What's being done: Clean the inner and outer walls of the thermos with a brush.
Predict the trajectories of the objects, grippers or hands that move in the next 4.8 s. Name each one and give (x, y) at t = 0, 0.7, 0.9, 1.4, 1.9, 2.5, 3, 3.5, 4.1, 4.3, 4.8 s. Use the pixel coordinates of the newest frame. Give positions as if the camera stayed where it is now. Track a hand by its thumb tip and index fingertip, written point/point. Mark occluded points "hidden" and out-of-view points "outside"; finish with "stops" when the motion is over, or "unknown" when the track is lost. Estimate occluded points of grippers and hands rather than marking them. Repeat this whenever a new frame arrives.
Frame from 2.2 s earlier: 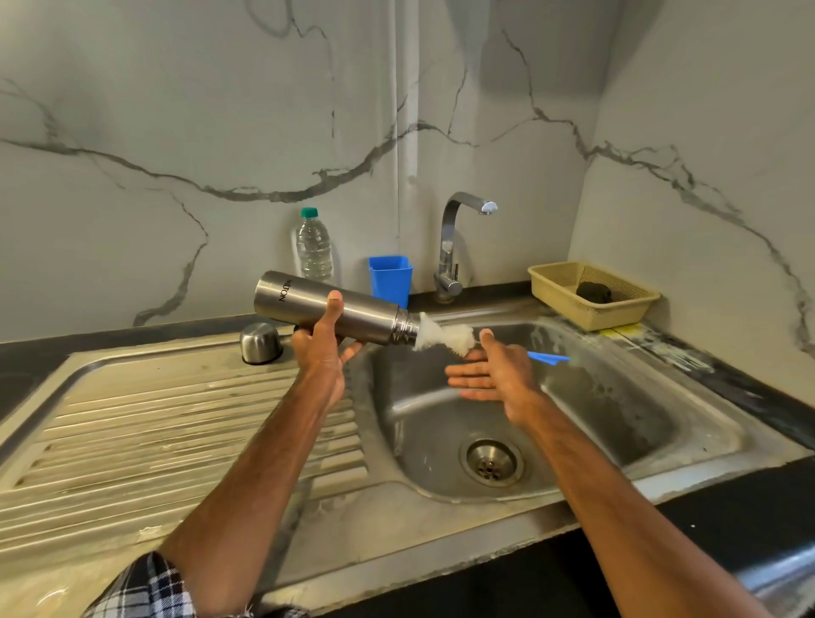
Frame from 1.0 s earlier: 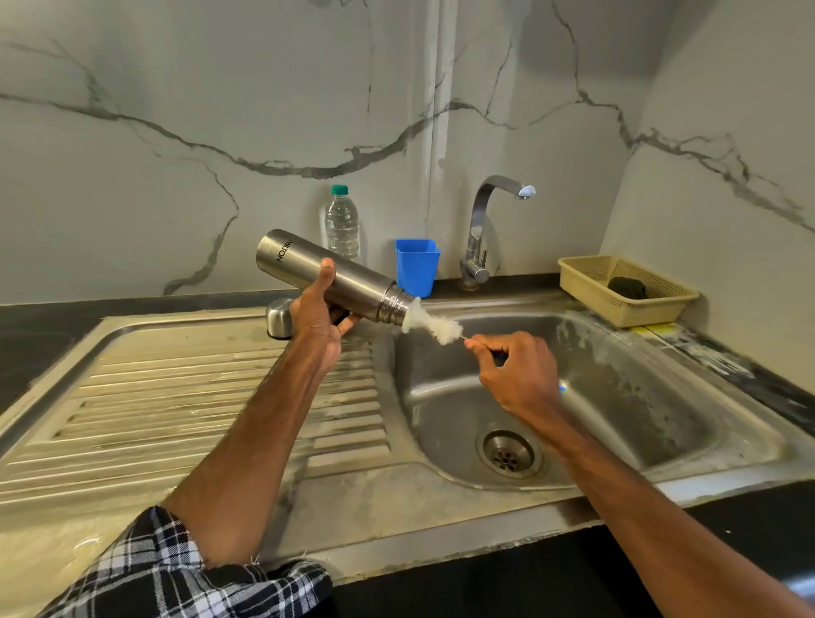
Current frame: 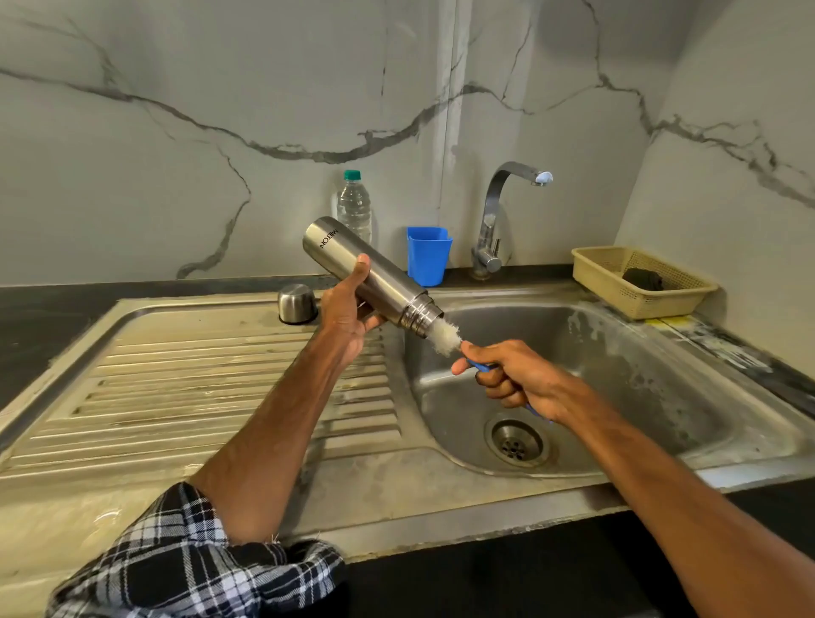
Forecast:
stainless steel thermos: (371, 275) (392, 275) (398, 277) (394, 277) (385, 277) (405, 279) (393, 279) (397, 276) stops
blue and white bottle brush: (452, 343) (468, 335) (477, 327) (477, 324) (478, 315) (491, 317) (489, 308) (484, 324) stops
left hand: (372, 265)/(366, 276) (396, 267)/(386, 275) (402, 271)/(392, 278) (402, 272)/(386, 278) (390, 272)/(379, 278) (411, 274)/(395, 279) (399, 271)/(382, 278) (401, 273)/(388, 279) stops
right hand: (466, 343)/(455, 368) (480, 338)/(473, 364) (488, 334)/(485, 352) (489, 331)/(487, 335) (490, 320)/(494, 330) (493, 323)/(493, 322) (502, 322)/(505, 302) (490, 345)/(496, 328) (494, 341)/(498, 326) (501, 322)/(496, 349) (496, 325)/(494, 345)

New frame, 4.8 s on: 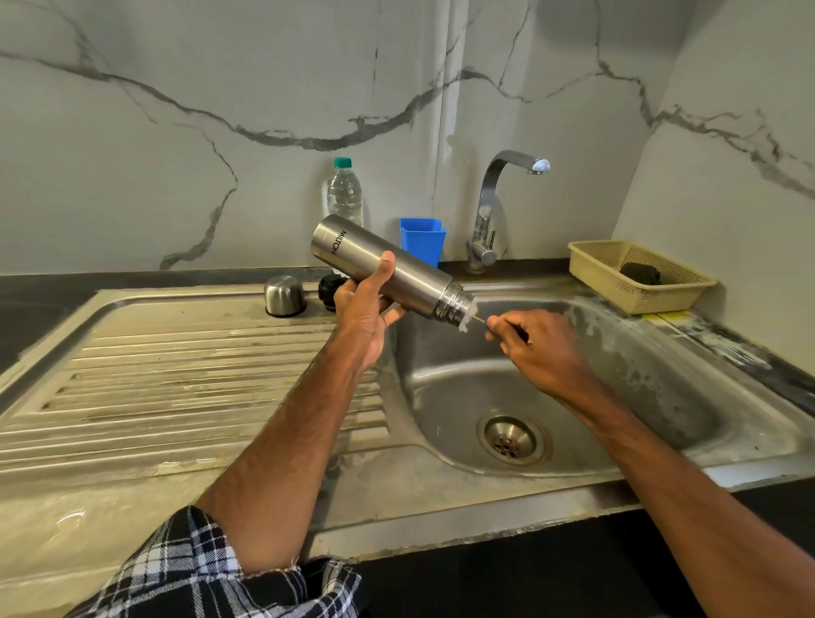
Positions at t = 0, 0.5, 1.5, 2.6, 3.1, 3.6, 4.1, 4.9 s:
stainless steel thermos: (391, 269) (391, 271) (385, 268) (416, 263) (411, 263) (399, 262) (398, 261) (407, 265)
blue and white bottle brush: (475, 317) (472, 321) (475, 311) (507, 310) (502, 317) (488, 306) (494, 300) (495, 307)
left hand: (395, 264)/(384, 270) (395, 267)/(383, 271) (393, 265)/(380, 267) (418, 261)/(409, 259) (415, 265)/(404, 263) (403, 261)/(391, 264) (406, 260)/(393, 262) (412, 262)/(398, 266)
right hand: (490, 319)/(487, 339) (485, 322)/(483, 345) (494, 320)/(485, 327) (510, 304)/(507, 326) (511, 304)/(504, 333) (493, 316)/(494, 309) (514, 308)/(513, 307) (500, 309)/(496, 325)

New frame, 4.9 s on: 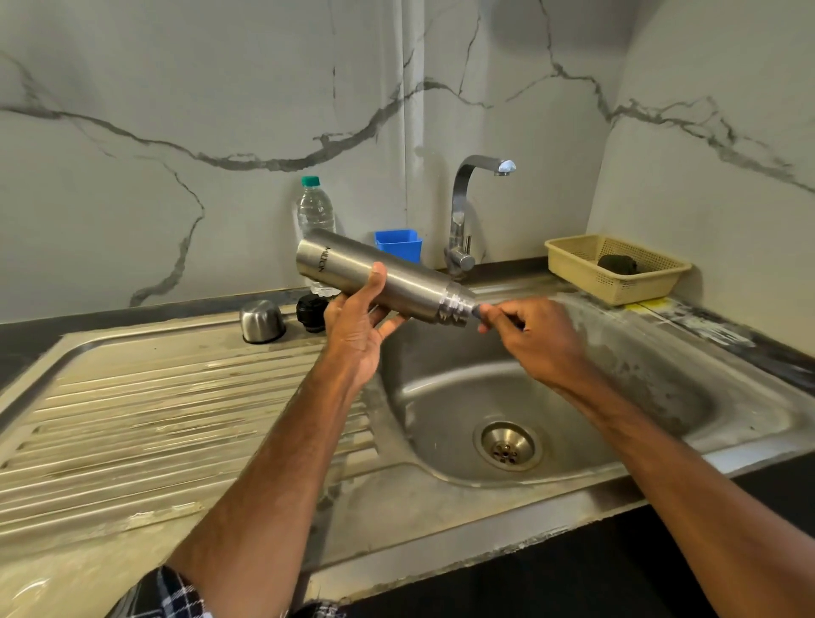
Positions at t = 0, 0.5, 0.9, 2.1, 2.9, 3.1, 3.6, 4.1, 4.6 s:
stainless steel thermos: (383, 278) (375, 273) (356, 284) (371, 281) (383, 284) (398, 280) (394, 285) (385, 282) (407, 289)
blue and white bottle brush: (476, 311) (482, 320) (466, 327) (477, 320) (489, 314) (502, 311) (494, 311) (507, 304) (504, 315)
left hand: (387, 274)/(375, 279) (379, 277)/(372, 276) (362, 283)/(348, 289) (374, 280)/(364, 287) (388, 285)/(379, 285) (402, 282)/(391, 282) (402, 284)/(389, 287) (395, 275)/(375, 285) (409, 282)/(396, 289)
right hand: (481, 313)/(479, 329) (507, 311)/(505, 343) (494, 339)/(490, 347) (498, 318)/(496, 343) (509, 302)/(512, 331) (524, 302)/(524, 321) (513, 305)/(516, 329) (547, 295)/(548, 321) (528, 302)/(534, 330)

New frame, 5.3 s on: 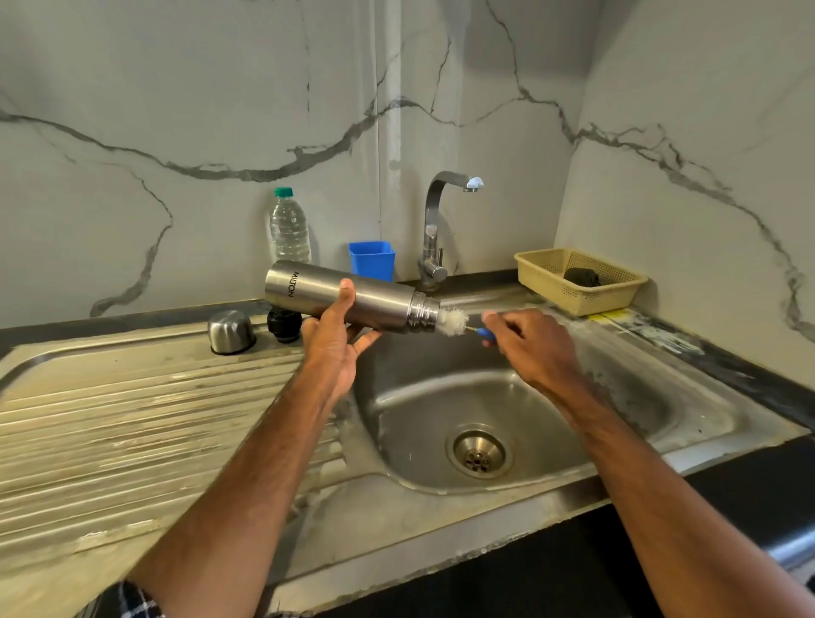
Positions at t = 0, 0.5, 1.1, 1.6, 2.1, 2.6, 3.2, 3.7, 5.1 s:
stainless steel thermos: (352, 297) (337, 293) (341, 296) (359, 301) (344, 296) (358, 300) (314, 289) (307, 274) (306, 202)
blue and white bottle brush: (460, 324) (446, 322) (453, 317) (455, 321) (456, 316) (453, 324) (432, 323) (434, 316) (475, 296)
left hand: (357, 291)/(343, 302) (344, 288)/(329, 302) (349, 289)/(330, 304) (363, 291)/(344, 307) (349, 287)/(332, 304) (366, 289)/(351, 298) (326, 277)/(304, 291) (319, 264)/(293, 278) (324, 186)/(291, 198)
right hand: (483, 316)/(486, 346) (461, 329)/(458, 328) (476, 332)/(478, 314) (474, 336)/(472, 327) (474, 329)/(479, 316) (449, 328)/(449, 310) (449, 326)/(459, 357) (452, 324)/(455, 334) (499, 311)/(501, 310)

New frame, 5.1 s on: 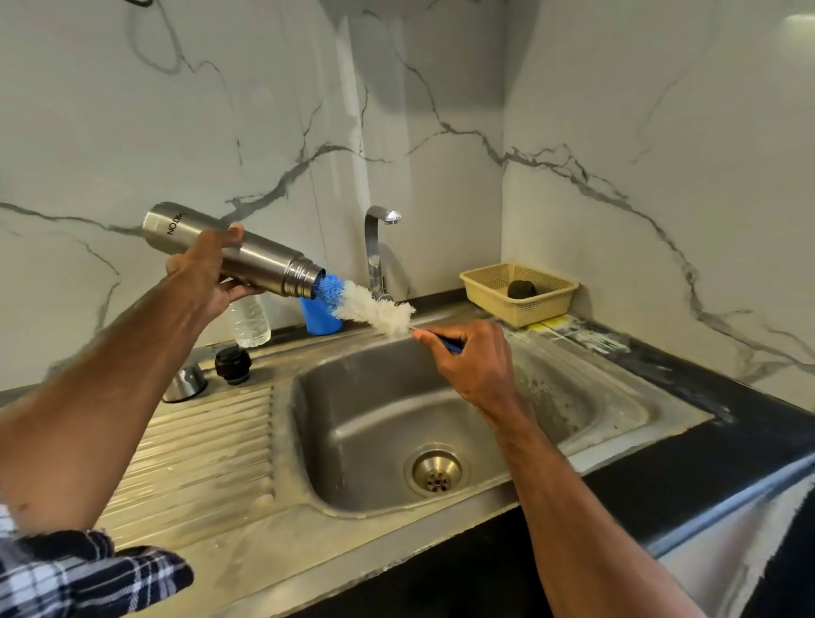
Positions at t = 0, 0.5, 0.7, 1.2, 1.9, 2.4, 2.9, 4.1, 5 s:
stainless steel thermos: (234, 250) (229, 240) (229, 229) (188, 234) (304, 325) (325, 355) (322, 351) (303, 368) (266, 343)
blue and white bottle brush: (396, 321) (395, 323) (393, 322) (388, 340) (406, 315) (392, 333) (377, 338) (370, 361) (385, 381)
left hand: (247, 235)/(223, 247) (240, 222)/(212, 239) (242, 212)/(215, 231) (196, 216)/(174, 238) (311, 299)/(295, 310) (320, 330)/(322, 337) (305, 332)/(325, 348) (280, 342)/(290, 347) (252, 331)/(279, 344)
right hand: (417, 333)/(425, 330) (418, 337)/(423, 346) (417, 337)/(418, 354) (417, 346)/(417, 374) (431, 332)/(416, 349) (412, 347)/(395, 362) (394, 350)/(388, 372) (372, 364)/(420, 398) (389, 383)/(438, 409)

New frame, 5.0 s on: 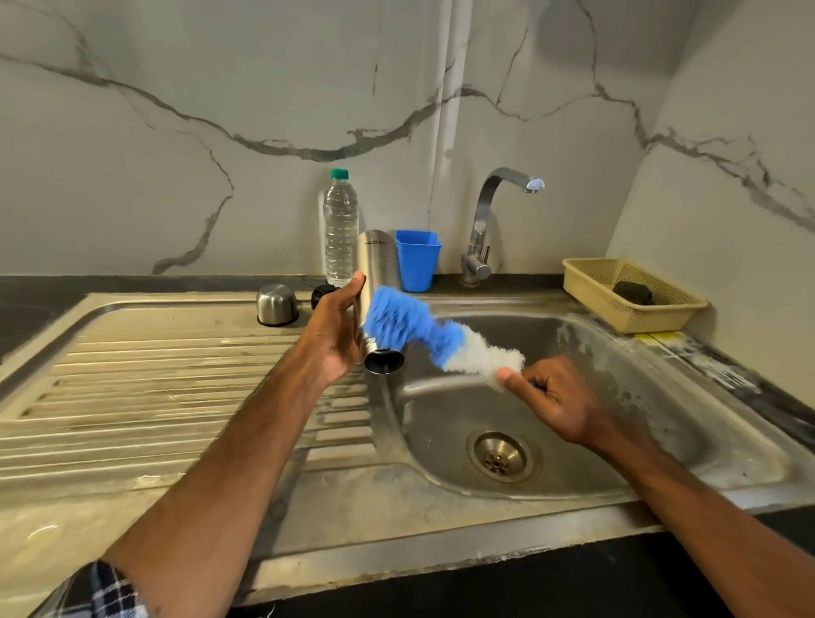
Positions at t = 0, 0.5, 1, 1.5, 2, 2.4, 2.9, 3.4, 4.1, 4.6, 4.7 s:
stainless steel thermos: (378, 293) (377, 301) (384, 306) (396, 320) (412, 327) (421, 333) (430, 336) (430, 330) stops
blue and white bottle brush: (495, 362) (502, 352) (504, 348) (505, 348) (506, 344) (509, 339) (524, 326) (528, 322) (525, 320) (524, 323) (516, 332)
left hand: (369, 278)/(387, 296) (367, 278)/(380, 295) (376, 281)/(388, 299) (392, 295)/(399, 309) (406, 305)/(406, 316) (417, 305)/(419, 318) (426, 312)/(428, 324) (429, 307)/(428, 321) (427, 305)/(433, 319) (426, 309)/(430, 319) (421, 305)/(426, 315)
right hand: (503, 366)/(546, 404) (505, 360)/(548, 401) (508, 359)/(547, 400) (507, 359)/(541, 401) (509, 352)/(534, 394) (513, 345)/(535, 387) (522, 336)/(539, 380) (528, 332)/(546, 375) (525, 333)/(542, 378) (526, 337)/(542, 380) (517, 343)/(540, 385)

